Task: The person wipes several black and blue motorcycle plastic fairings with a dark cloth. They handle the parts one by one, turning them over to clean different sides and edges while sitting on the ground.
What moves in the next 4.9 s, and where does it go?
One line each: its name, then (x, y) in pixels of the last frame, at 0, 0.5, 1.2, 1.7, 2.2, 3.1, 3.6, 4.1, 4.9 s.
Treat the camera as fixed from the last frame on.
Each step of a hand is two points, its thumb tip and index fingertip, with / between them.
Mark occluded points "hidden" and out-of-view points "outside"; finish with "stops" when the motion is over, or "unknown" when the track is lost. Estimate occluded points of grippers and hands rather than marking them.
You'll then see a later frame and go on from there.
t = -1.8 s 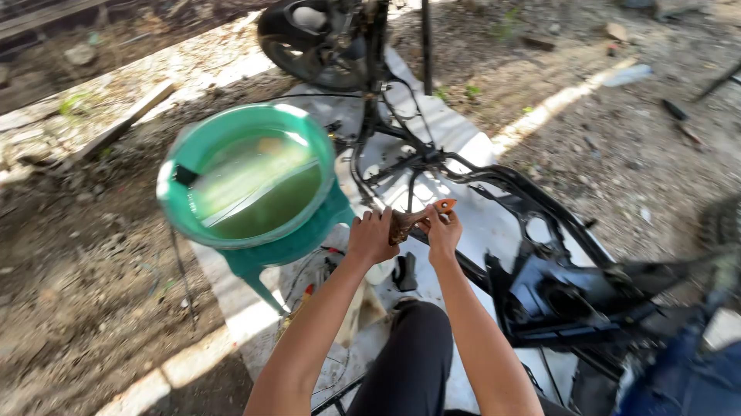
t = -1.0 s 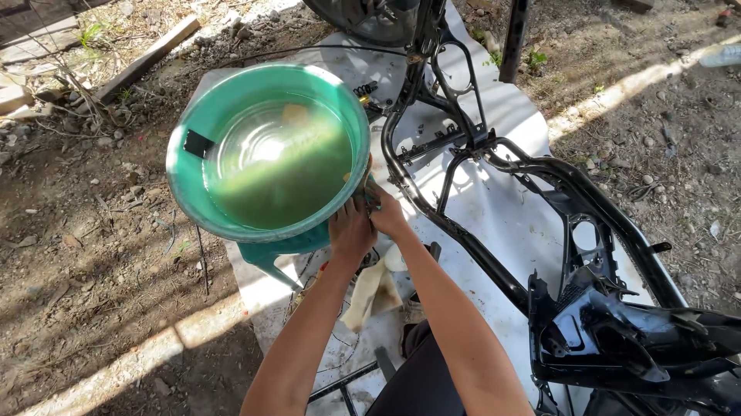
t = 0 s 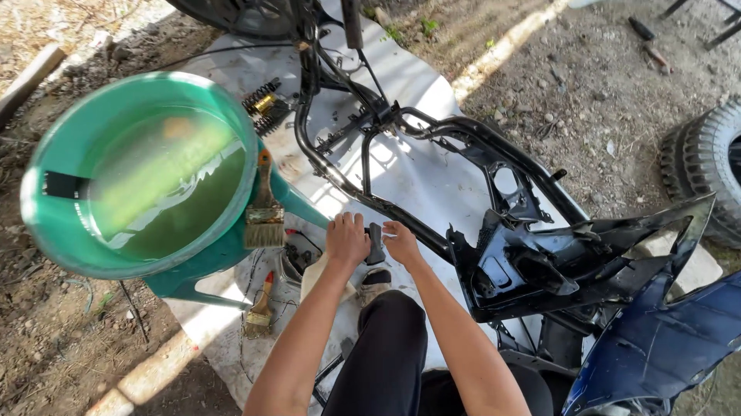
dark gray cloth: (374, 244) (374, 244) (380, 251) (401, 230) (478, 240) (532, 278) (476, 248) (448, 244) (468, 235)
blue and black motorcycle fairing: (637, 318) (637, 318) (637, 318) (637, 318) (637, 318) (637, 318) (596, 292) (608, 302) (632, 292)
left hand: (366, 236)/(357, 221) (377, 233)/(378, 223) (387, 243)/(389, 230) (403, 224)/(407, 205) (492, 229)/(495, 221) (571, 303)/(571, 283) (520, 267)/(507, 238) (468, 243)/(442, 235) (495, 245)/(483, 231)
right hand: (383, 238)/(385, 225) (387, 240)/(388, 230) (388, 245)/(386, 242) (406, 227)/(414, 223) (521, 254)/(543, 233) (610, 340)/(611, 325) (667, 373)/(696, 381) (680, 354)/(674, 353) (708, 355)/(703, 357)

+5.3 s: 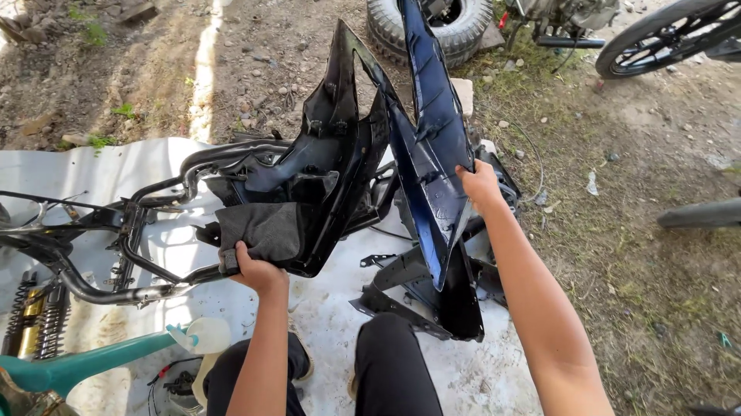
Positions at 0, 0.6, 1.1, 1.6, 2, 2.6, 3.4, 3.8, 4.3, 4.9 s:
dark gray cloth: (261, 233) (309, 234) (322, 215) (306, 216) (296, 227) (231, 279) (210, 274) (213, 254) (360, 231) (356, 230)
blue and black motorcycle fairing: (411, 156) (498, 152) (550, 136) (543, 128) (508, 142) (369, 179) (346, 196) (354, 190) (343, 184) (358, 173)
left hand: (238, 244)/(224, 240) (287, 246)/(282, 228) (296, 230)/(301, 204) (279, 233)/(284, 200) (271, 240)/(272, 216) (207, 293)/(203, 284) (185, 280)/(168, 296) (206, 255)/(190, 254) (346, 227)/(341, 204) (357, 239)/(362, 218)
right hand: (456, 167)/(457, 170) (554, 183)/(552, 183) (618, 184)/(620, 179) (612, 178)/(616, 171) (567, 179)/(568, 179) (418, 188)/(419, 186) (392, 202)/(396, 201) (398, 212)/(398, 214) (383, 202)/(381, 204) (396, 202)/(389, 203)

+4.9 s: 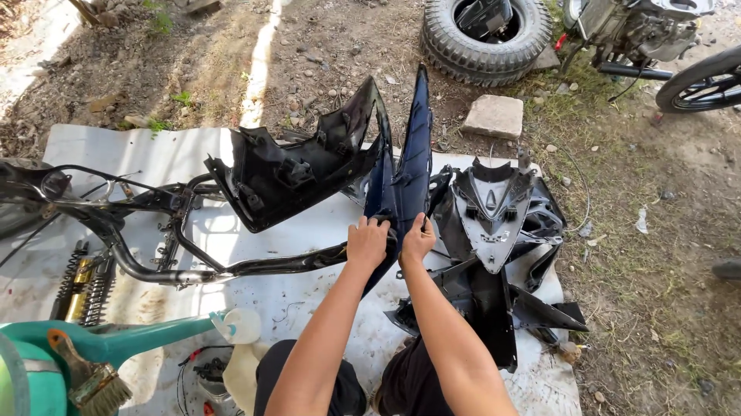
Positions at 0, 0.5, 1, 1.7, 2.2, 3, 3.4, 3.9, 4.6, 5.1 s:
dark gray cloth: (380, 237) (366, 260) (373, 241) (359, 295) (380, 260) (387, 233) (381, 273) (392, 262) (292, 265) (301, 259)
blue and black motorcycle fairing: (388, 179) (384, 185) (383, 186) (384, 194) (387, 190) (385, 185) (380, 199) (379, 198) (382, 200) (408, 214)
left hand: (380, 245)/(387, 225) (382, 263)/(381, 262) (366, 253)/(368, 247) (352, 294)/(353, 289) (376, 258)/(381, 241) (390, 254)/(383, 223) (380, 284)/(384, 277) (385, 272)/(389, 261) (266, 242)/(282, 244) (283, 237)/(287, 232)
right hand: (422, 212)/(416, 212) (421, 211)/(416, 212) (420, 210)/(409, 211) (420, 213)/(415, 210) (421, 214)/(415, 212) (422, 217)/(411, 217) (427, 225)/(416, 225) (424, 226)/(413, 226) (428, 234)/(418, 238) (442, 264)/(440, 257)

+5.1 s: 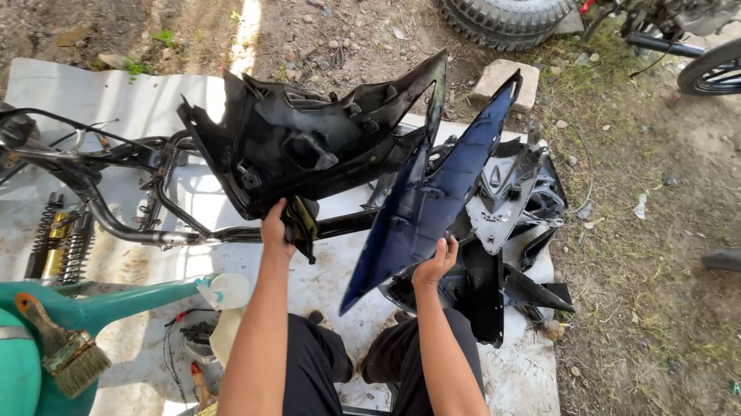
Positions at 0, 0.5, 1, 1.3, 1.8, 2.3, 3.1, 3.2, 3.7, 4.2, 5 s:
dark gray cloth: (300, 224) (321, 173) (370, 173) (354, 187) (388, 206) (369, 183) (355, 221) (355, 225) (354, 231) (376, 177) (382, 215)
blue and black motorcycle fairing: (417, 185) (437, 193) (439, 189) (437, 192) (434, 191) (423, 191) (423, 184) (425, 186) (423, 186) (415, 194) (421, 191)
left hand: (282, 199)/(286, 195) (312, 137)/(312, 131) (382, 186)/(360, 161) (355, 205)/(351, 176) (380, 217)/(379, 210) (366, 194)/(370, 182) (391, 226)/(392, 220) (391, 225)/(392, 221) (386, 234)/(389, 225) (373, 184)/(371, 170) (391, 200)/(386, 191)
right hand: (447, 239)/(446, 232) (445, 234)/(450, 229) (424, 228)/(433, 218) (417, 229)/(436, 219) (416, 227)/(431, 221) (400, 216)/(399, 214) (420, 219)/(408, 223) (417, 224)/(411, 231) (425, 207)/(437, 158) (413, 203)/(430, 166) (422, 201)/(435, 163)

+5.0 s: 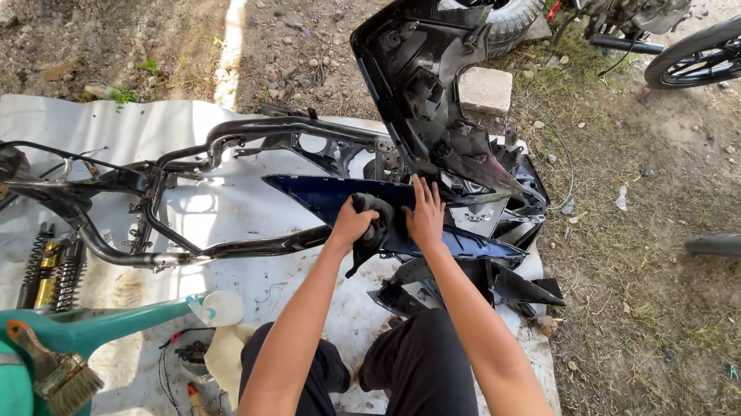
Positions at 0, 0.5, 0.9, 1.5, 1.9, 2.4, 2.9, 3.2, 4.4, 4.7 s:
dark gray cloth: (369, 228) (377, 224) (374, 233) (386, 215) (380, 229) (386, 231) (375, 232) (337, 239) (209, 218) (196, 217)
blue and black motorcycle fairing: (405, 201) (402, 195) (410, 205) (416, 236) (421, 237) (433, 246) (425, 231) (384, 223) (239, 184) (221, 186)
left hand: (377, 212)/(371, 204) (358, 193)/(359, 192) (363, 217)/(362, 209) (359, 214)/(350, 199) (345, 222)/(341, 200) (350, 229)/(346, 202) (341, 235)/(324, 210) (303, 247)/(281, 229) (187, 240)/(156, 239) (175, 240)/(152, 239)
right hand: (407, 211)/(417, 174) (391, 225)/(393, 207) (380, 250)/(381, 211) (410, 208)/(425, 181) (417, 218)/(428, 209) (500, 275)/(482, 279) (497, 256)/(493, 248) (465, 245)/(474, 216) (323, 168)/(323, 154) (305, 169)/(307, 153)

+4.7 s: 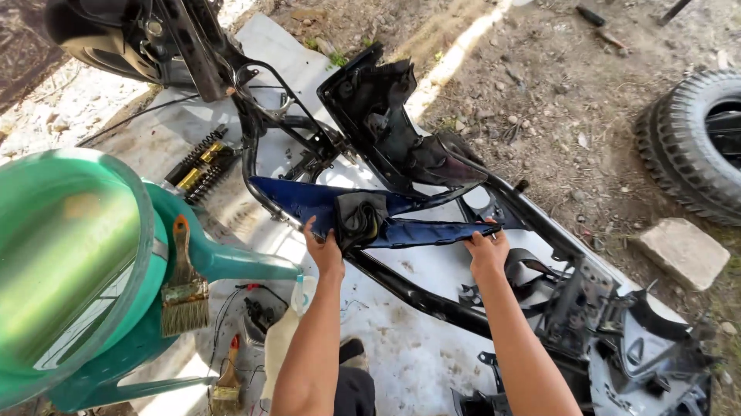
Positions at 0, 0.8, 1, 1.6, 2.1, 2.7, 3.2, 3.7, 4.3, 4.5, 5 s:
dark gray cloth: (360, 218) (355, 213) (359, 218) (508, 324) (509, 329) (517, 329) (511, 342) (512, 324) (580, 361) (580, 339) (550, 314)
blue and black motorcycle fairing: (396, 203) (396, 194) (412, 201) (572, 335) (568, 334) (571, 326) (560, 335) (589, 355) (552, 335) (537, 333) (566, 331)
left hand: (332, 228)/(316, 215) (329, 225)/(301, 206) (326, 228)/(302, 205) (466, 310)/(456, 276) (472, 318)/(467, 290) (480, 323)/(474, 302) (477, 332)/(470, 305) (485, 332)/(449, 295) (467, 315)/(457, 289) (475, 313)/(458, 281) (467, 296)/(446, 289)
right hand: (475, 232)/(485, 219) (472, 225)/(483, 211) (554, 254)/(526, 231) (664, 372)/(624, 369) (680, 383)/(680, 377) (666, 351)/(681, 350) (651, 371)/(658, 375) (495, 324)/(547, 313) (570, 367)/(588, 373) (563, 346)/(604, 338) (525, 324)/(567, 311)

